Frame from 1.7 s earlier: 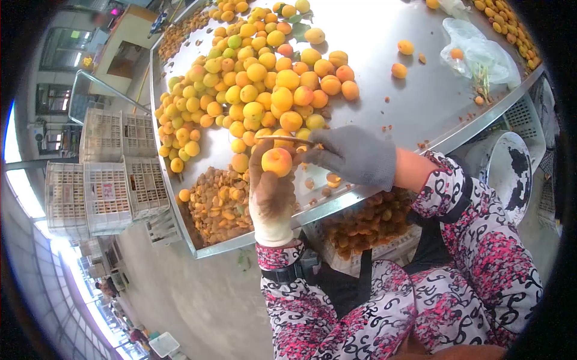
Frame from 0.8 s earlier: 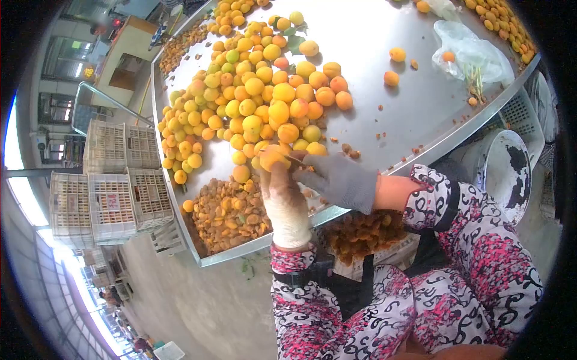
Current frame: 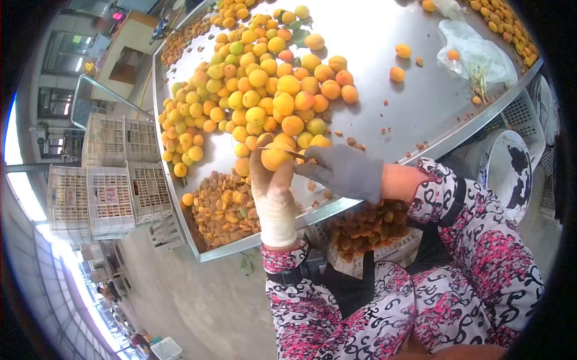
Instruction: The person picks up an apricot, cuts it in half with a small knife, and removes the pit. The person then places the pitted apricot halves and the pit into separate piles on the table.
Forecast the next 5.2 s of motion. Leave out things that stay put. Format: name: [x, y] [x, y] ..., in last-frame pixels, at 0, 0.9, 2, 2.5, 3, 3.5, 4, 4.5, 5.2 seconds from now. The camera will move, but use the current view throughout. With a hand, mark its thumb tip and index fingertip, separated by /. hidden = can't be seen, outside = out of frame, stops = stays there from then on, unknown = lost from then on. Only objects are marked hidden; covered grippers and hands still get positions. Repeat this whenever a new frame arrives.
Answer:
small curved knife: [300, 156] [299, 163] [308, 116] [311, 106] [311, 151] [311, 132] [334, 77] [336, 92] [343, 78]
orange blushed apricot: [277, 157] [284, 157] [290, 142] [302, 160] [298, 167] [312, 165] [317, 171] [328, 169] [330, 177]
left hand: [283, 159]/[275, 141] [277, 153]/[280, 141] [307, 155]/[309, 141] [295, 152]/[305, 144] [271, 157]/[304, 154] [288, 155]/[315, 157] [304, 157]/[321, 155] [300, 154]/[320, 149] [335, 165]/[321, 147]
right hand: [301, 171]/[307, 163] [297, 176]/[302, 168] [295, 130]/[303, 135] [299, 128]/[303, 123] [311, 181]/[316, 171] [308, 157]/[320, 155] [311, 93]/[314, 115] [299, 104]/[302, 115] [316, 87]/[331, 117]

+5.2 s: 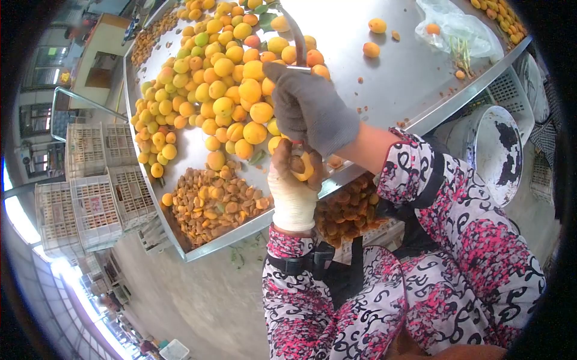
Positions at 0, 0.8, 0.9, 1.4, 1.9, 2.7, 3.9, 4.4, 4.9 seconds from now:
small curved knife: [301, 56] [264, 148] [269, 136] [283, 89] [282, 94] [277, 104] [277, 129] [296, 68] [291, 82]
orange blushed apricot: [301, 166] [277, 158] [281, 154] [327, 189] hidden hidden hidden hidden hidden
yellow apricot: hidden hidden hidden [276, 147] [273, 145] [266, 142] [248, 164] [309, 146] [309, 146]
left hand: [305, 153]/[289, 134] [286, 148]/[265, 132] [285, 147]/[278, 136] [324, 188]/[322, 162] [303, 134]/[277, 124] [283, 146]/[254, 124] [258, 170]/[247, 142] [277, 125]/[250, 116] [252, 139]/[246, 114]
right hand: [272, 69]/[291, 101] [278, 154]/[278, 141] [284, 141]/[280, 129] [276, 107]/[286, 96] [278, 113]/[289, 101] [271, 128]/[276, 136] [278, 147]/[284, 137] [287, 82]/[293, 94] [283, 100]/[286, 111]

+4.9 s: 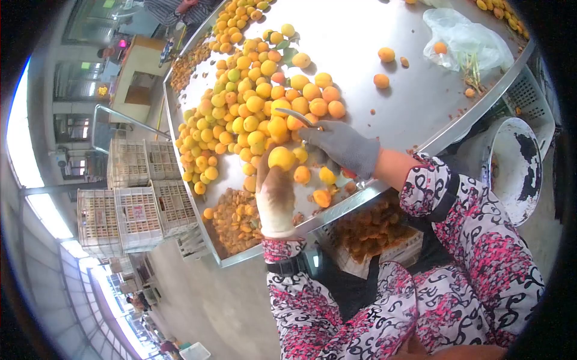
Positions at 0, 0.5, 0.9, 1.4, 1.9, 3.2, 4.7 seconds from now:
small curved knife: [307, 122] [295, 146] [297, 180] [297, 184] [298, 176] [299, 174] [294, 152]
large yellow apricot: [281, 159] [288, 176] [268, 191] [270, 179] [277, 171] [278, 175] [273, 178]
left hand: [278, 169]/[274, 147] [282, 182]/[283, 160] [261, 201]/[264, 174] [250, 189]/[268, 162] [259, 180]/[282, 161] [275, 177]/[270, 160] [277, 181]/[263, 168]
right hand: [299, 139]/[305, 145] [287, 164]/[294, 159] [295, 196]/[308, 189] [291, 201]/[301, 192] [293, 194]/[297, 185] [296, 194]/[307, 183] [294, 179]/[293, 177]

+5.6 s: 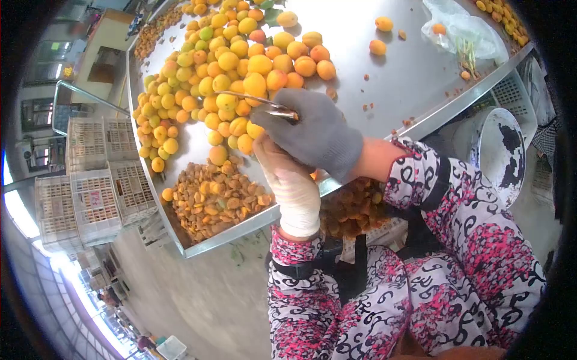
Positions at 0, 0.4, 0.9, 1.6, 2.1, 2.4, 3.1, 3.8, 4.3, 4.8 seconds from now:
small curved knife: [278, 107] [294, 78] [282, 86] [323, 38] [324, 37] [309, 45] [293, 77] [271, 143] [273, 160] [282, 100]
large yellow apricot: [260, 130] [274, 152] [276, 155] [305, 151] [308, 155] [310, 167] [303, 167] [274, 156] [266, 158] [265, 160]
left hand: [298, 141]/[273, 123] [247, 140]/[289, 136] [247, 148]/[274, 135] [284, 141]/[305, 135] [282, 140]/[313, 136] [289, 142]/[319, 143] [276, 139]/[301, 134] [261, 145]/[253, 128] [244, 150]/[263, 127] [235, 146]/[267, 130]
right hand: [255, 120]/[279, 122] [277, 113]/[273, 104] [264, 117]/[275, 140] [279, 71]/[265, 70] [290, 44]/[307, 82] [279, 54]/[318, 85] [249, 95]/[251, 110] [277, 156]/[274, 140] [279, 167]/[282, 159] [280, 122]/[292, 118]

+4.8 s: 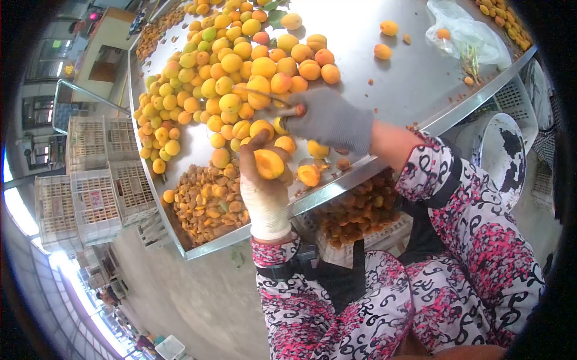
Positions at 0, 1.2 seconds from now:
large yellow apricot: [268, 164] [344, 217]
orange apricot half: [308, 175] [343, 207]
left hand: [238, 149]/[270, 134] [333, 212]/[333, 193]
right hand: [284, 126]/[296, 122] [279, 119]/[301, 106]

